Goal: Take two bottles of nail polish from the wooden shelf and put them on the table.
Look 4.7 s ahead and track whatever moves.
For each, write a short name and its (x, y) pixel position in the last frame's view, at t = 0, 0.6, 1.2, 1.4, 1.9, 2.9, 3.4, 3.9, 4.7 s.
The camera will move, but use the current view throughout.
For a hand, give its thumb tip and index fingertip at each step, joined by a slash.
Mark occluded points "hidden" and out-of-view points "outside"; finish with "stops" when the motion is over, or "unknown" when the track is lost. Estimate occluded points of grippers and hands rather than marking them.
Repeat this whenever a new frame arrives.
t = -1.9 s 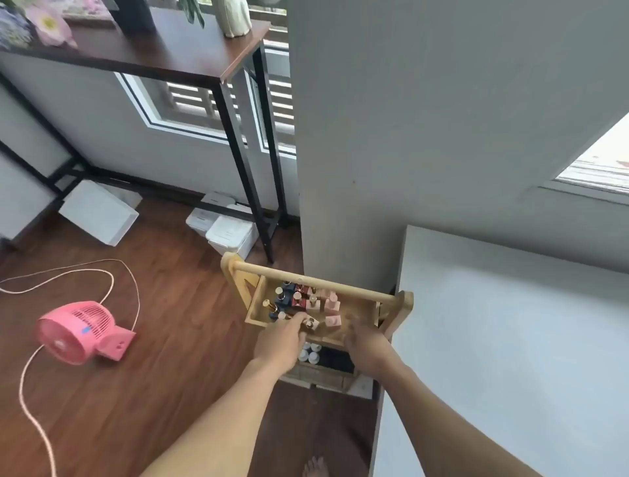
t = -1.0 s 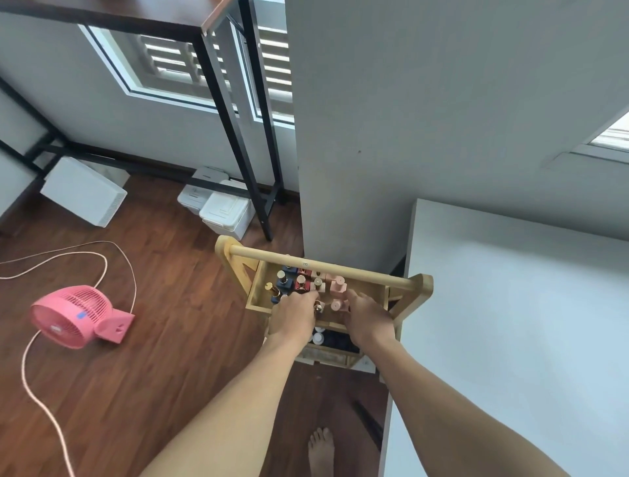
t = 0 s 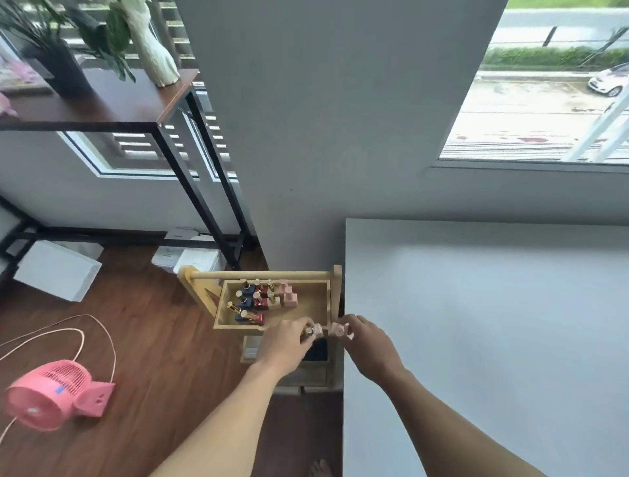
beige nail polish bottle: (316, 330) (457, 364) (501, 388) (497, 392) stops
pink nail polish bottle: (339, 330) (499, 371) (536, 394) (533, 396) (528, 395) stops
left hand: (317, 330)/(315, 321) (468, 367)/(461, 361) (513, 390)/(500, 385) (510, 395)/(498, 389) (501, 399)/(488, 378) (344, 368)/(346, 375) (239, 338)/(241, 335) (229, 316)/(228, 321) (243, 314)/(237, 310)
right hand: (342, 329)/(338, 323) (512, 371)/(502, 362) (551, 392)/(537, 385) (549, 395)/(536, 385) (550, 407)/(536, 379) (381, 373)/(379, 379) (294, 330)/(290, 329) (266, 312)/(263, 305) (267, 314)/(269, 309)

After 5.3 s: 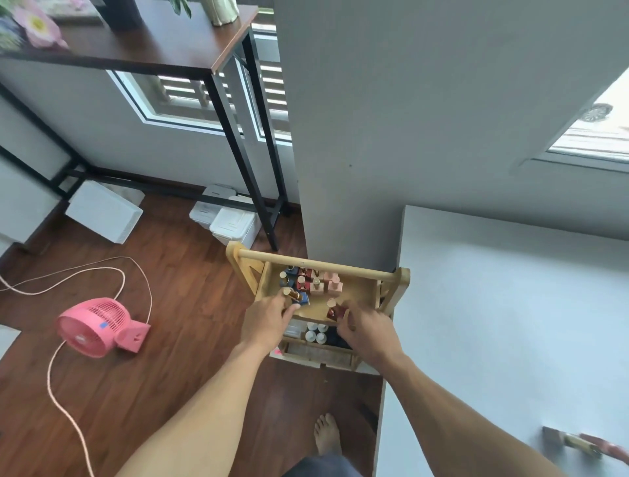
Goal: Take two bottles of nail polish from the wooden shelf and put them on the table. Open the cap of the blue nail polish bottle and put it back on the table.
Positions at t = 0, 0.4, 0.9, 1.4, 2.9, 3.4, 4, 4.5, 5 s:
blue nail polish bottle: (300, 297) (358, 348) (458, 403) (474, 416) (472, 420) (541, 367) outside outside outside
red nail polish bottle: (335, 311) (396, 358) (506, 418) (529, 437) (537, 454) stops
left hand: (296, 303)/(284, 308) (358, 353)/(341, 356) (461, 408)/(446, 394) (476, 421)/(464, 409) (477, 428)/(463, 415) (552, 378)/(531, 362) outside outside outside
right hand: (340, 316)/(341, 309) (399, 368)/(399, 357) (515, 429)/(508, 413) (534, 443)/(525, 430) outside outside outside outside outside

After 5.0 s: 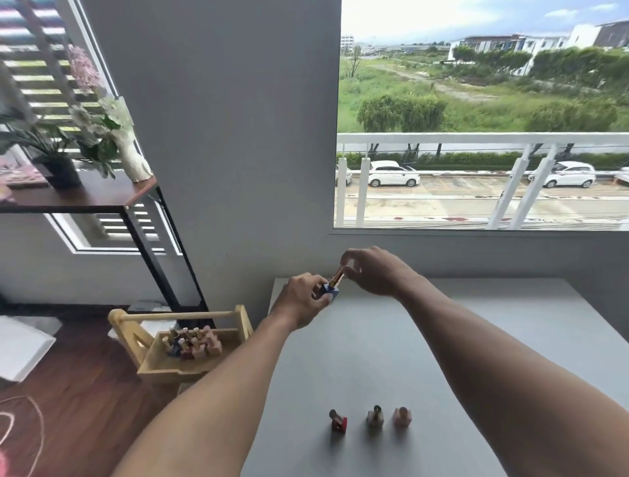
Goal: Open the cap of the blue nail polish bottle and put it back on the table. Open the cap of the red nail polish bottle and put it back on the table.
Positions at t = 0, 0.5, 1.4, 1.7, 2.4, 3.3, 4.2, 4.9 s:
blue nail polish bottle: (329, 288) (322, 295) (322, 311) (323, 314) (336, 323) (302, 395) (300, 403) (300, 403)
left hand: (333, 294)/(330, 289) (328, 300)/(325, 294) (327, 313)/(325, 308) (328, 315)/(326, 311) (339, 323)/(337, 317) (302, 403)/(302, 395) (299, 441)/(293, 436) (345, 423)/(342, 424)
right hand: (343, 267)/(343, 268) (334, 275)/(338, 277) (330, 284)/(346, 292) (335, 290)/(346, 295) (343, 302)/(350, 304) (335, 379)/(341, 385) (344, 391)/(340, 396) (353, 384)/(351, 385)

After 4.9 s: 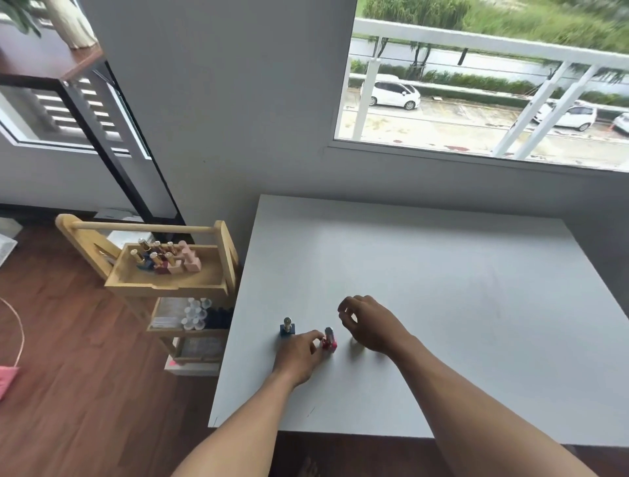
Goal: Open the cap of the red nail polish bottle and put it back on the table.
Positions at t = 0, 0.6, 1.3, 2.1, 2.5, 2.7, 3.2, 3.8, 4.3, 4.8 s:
red nail polish bottle: (329, 342) (354, 287) (351, 281) (347, 296) (353, 295) (365, 299) (361, 299) (355, 305) (341, 320) (323, 346)
left hand: (330, 345)/(327, 344) (353, 290)/(346, 287) (356, 283)/(344, 282) (348, 299)/(341, 298) (353, 299)/(348, 297) (366, 300)/(359, 297) (363, 300)/(360, 298) (352, 306)/(352, 301) (340, 322)/(341, 319) (322, 349)/(323, 345)
right hand: (343, 311)/(340, 311) (365, 265)/(361, 262) (369, 261)/(369, 262) (352, 267)/(373, 281) (367, 276)/(373, 280) (372, 274)/(386, 275) (378, 281)/(381, 283) (366, 284)/(374, 289) (342, 298)/(349, 298) (332, 325)/(324, 327)

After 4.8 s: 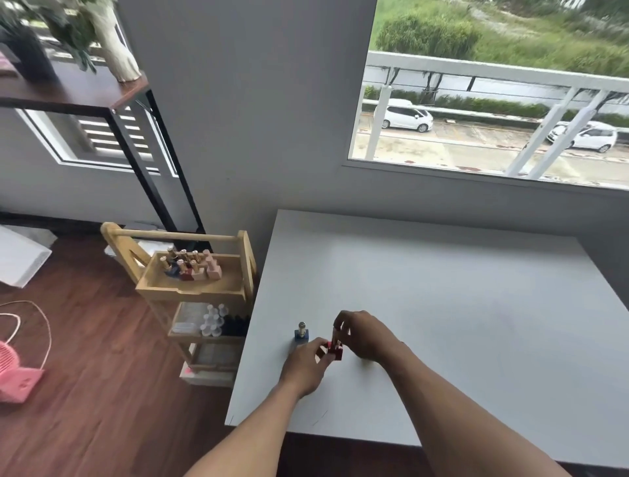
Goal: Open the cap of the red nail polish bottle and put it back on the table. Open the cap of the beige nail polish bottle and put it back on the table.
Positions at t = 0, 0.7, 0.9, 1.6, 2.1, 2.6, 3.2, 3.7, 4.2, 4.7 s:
beige nail polish bottle: (373, 347) (373, 347) (373, 347) (373, 347) (369, 346) (379, 337) (390, 304) (379, 302) (370, 302) (383, 302)
red nail polish bottle: (335, 350) (319, 342) (317, 341) (322, 341) (322, 341) (322, 341) hidden hidden hidden hidden
left hand: (335, 353)/(335, 349) (315, 362)/(322, 345) (313, 359)/(320, 343) (335, 369)/(338, 368) (370, 354)/(367, 336) (382, 338)/(373, 344) (391, 305)/(379, 307) (382, 303)/(373, 302) (373, 301)/(361, 302) (384, 302)/(376, 298)
right hand: (344, 330)/(337, 331) (321, 332)/(326, 330) (320, 331)/(323, 329) (371, 307)/(372, 312) (410, 330)/(407, 335) (413, 319)/(406, 310) (397, 286)/(397, 287) (404, 279)/(400, 279) (397, 279)/(393, 279) (395, 289)/(391, 288)

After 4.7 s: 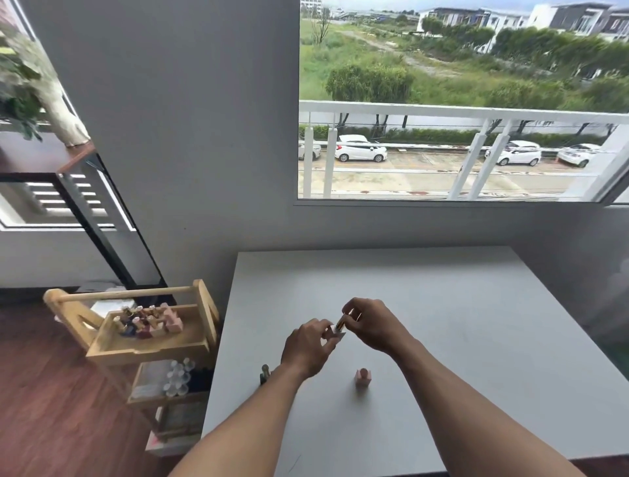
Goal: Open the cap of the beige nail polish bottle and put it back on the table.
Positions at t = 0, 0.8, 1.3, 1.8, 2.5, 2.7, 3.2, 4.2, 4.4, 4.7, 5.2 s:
beige nail polish bottle: (336, 332) (341, 336) (337, 336) (325, 332) (331, 338) (334, 342) (337, 347) (329, 374) (323, 384) (315, 384) (302, 384)
left hand: (340, 332)/(333, 329) (347, 336)/(339, 335) (344, 335)/(337, 333) (333, 331)/(326, 333) (339, 337)/(330, 337) (343, 340)/(334, 341) (344, 346)/(334, 349) (338, 374)/(332, 380) (333, 386)/(328, 386) (318, 404)/(315, 389) (312, 404)/(309, 386)
right hand: (347, 318)/(344, 317) (353, 320)/(352, 320) (350, 318)/(349, 317) (341, 316)/(344, 316) (342, 317)/(350, 319) (348, 322)/(354, 327) (348, 328)/(353, 332) (336, 350)/(339, 352) (330, 363)/(336, 363) (324, 371)/(327, 375) (313, 370)/(316, 371)

